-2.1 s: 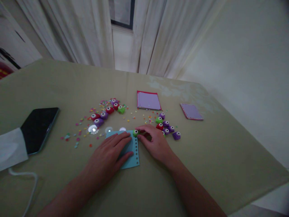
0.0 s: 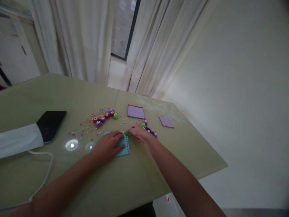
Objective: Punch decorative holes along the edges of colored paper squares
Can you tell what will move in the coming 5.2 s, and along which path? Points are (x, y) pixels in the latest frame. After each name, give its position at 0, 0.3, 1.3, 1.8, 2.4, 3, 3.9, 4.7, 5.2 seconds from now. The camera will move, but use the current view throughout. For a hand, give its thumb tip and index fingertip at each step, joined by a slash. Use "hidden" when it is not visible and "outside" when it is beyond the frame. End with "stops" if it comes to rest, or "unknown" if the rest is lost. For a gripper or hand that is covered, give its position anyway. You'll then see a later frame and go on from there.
light blue paper square: (116, 143) (117, 143) (116, 138) (113, 137) stops
green craft punch: (126, 133) (131, 131) (144, 125) stops
green craft punch: (116, 116) (116, 116) (116, 117) (131, 129) (127, 136) (126, 135) (127, 136) (125, 140) (125, 139)
left hand: (124, 144)/(125, 138) (123, 143)/(124, 137) (119, 144)/(123, 135) (117, 141)/(117, 129) stops

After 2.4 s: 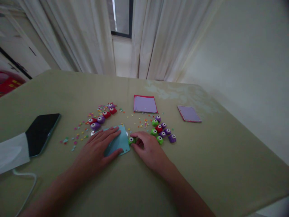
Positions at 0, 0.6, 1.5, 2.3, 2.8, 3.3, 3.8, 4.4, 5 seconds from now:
green craft punch: (131, 140) (131, 139) (131, 141) (128, 147) (129, 146) stops
right hand: (133, 144)/(129, 137) (132, 142)/(129, 135) (131, 145)/(129, 139) (131, 149)/(127, 144) (130, 149)/(127, 144) (130, 147)/(126, 142) (130, 147)/(126, 142) (126, 149)/(127, 142) (125, 146)/(128, 139)

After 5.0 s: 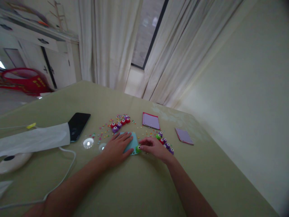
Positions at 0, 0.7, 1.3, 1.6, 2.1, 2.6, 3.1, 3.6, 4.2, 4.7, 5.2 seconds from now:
green craft punch: (139, 149) (139, 149) (139, 150) (139, 151) (158, 144) stops
red craft punch: (128, 121) (128, 121) (128, 121) (128, 121) (128, 121) (131, 124) (143, 142) (142, 144) (140, 147) stops
left hand: (132, 149)/(134, 138) (132, 148)/(134, 137) (132, 148)/(134, 138) (132, 148)/(134, 138) (132, 149)/(135, 138) (133, 156)/(137, 143) (132, 151)/(134, 140) stops
right hand: (139, 148)/(139, 145) (139, 147)/(138, 145) (140, 149)/(142, 146) (139, 149)/(143, 147) (147, 134)/(145, 132) (132, 125)/(129, 122) (143, 145)/(140, 141) (142, 147)/(140, 142) (141, 149)/(137, 145) stops

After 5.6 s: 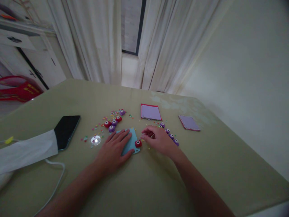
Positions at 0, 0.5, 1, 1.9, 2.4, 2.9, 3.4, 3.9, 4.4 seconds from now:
red craft punch: (138, 143) (138, 144) (137, 144) (136, 145) (135, 145) (134, 145) (134, 145) (135, 146) (162, 140)
right hand: (141, 137)/(141, 135) (137, 142)/(139, 141) (137, 143)/(141, 141) (138, 145)/(143, 142) (137, 145)/(142, 141) (138, 144)/(143, 141) (138, 145)/(144, 143) (138, 144)/(144, 144) (136, 123)/(132, 119)

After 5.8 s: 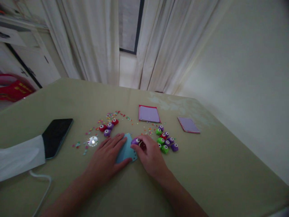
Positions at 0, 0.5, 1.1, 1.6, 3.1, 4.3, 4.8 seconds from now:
light blue paper square: (122, 149) (121, 149) (127, 165) (125, 157) (121, 151) (119, 148) (120, 149)
purple craft punch: (135, 142) (139, 137) (142, 134) (144, 134) (136, 143) (134, 145) (133, 146)
left hand: (129, 157)/(127, 139) (127, 155)/(126, 138) (131, 170)/(137, 153) (131, 164)/(134, 148) (126, 153)/(127, 140) (125, 152)/(127, 138) (127, 154)/(128, 139)
right hand: (132, 145)/(133, 141) (139, 140)/(137, 135) (140, 137)/(139, 133) (142, 136)/(140, 133) (135, 148)/(134, 142) (134, 148)/(131, 142) (134, 148)/(130, 143)

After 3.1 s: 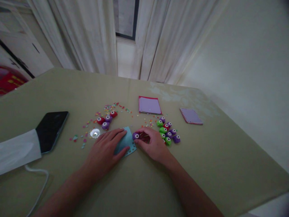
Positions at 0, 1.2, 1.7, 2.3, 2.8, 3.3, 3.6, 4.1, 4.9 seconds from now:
purple craft punch: (136, 136) (134, 138) (133, 139) (133, 139) (134, 138) (133, 139) (134, 138) (134, 137) (147, 131)
right hand: (135, 141)/(134, 135) (134, 141)/(131, 135) (134, 141)/(130, 136) (134, 136)/(133, 134) (131, 137)/(134, 136) (129, 139)/(135, 136) (130, 140)/(137, 136) (130, 140)/(139, 136) (122, 116)/(118, 111)

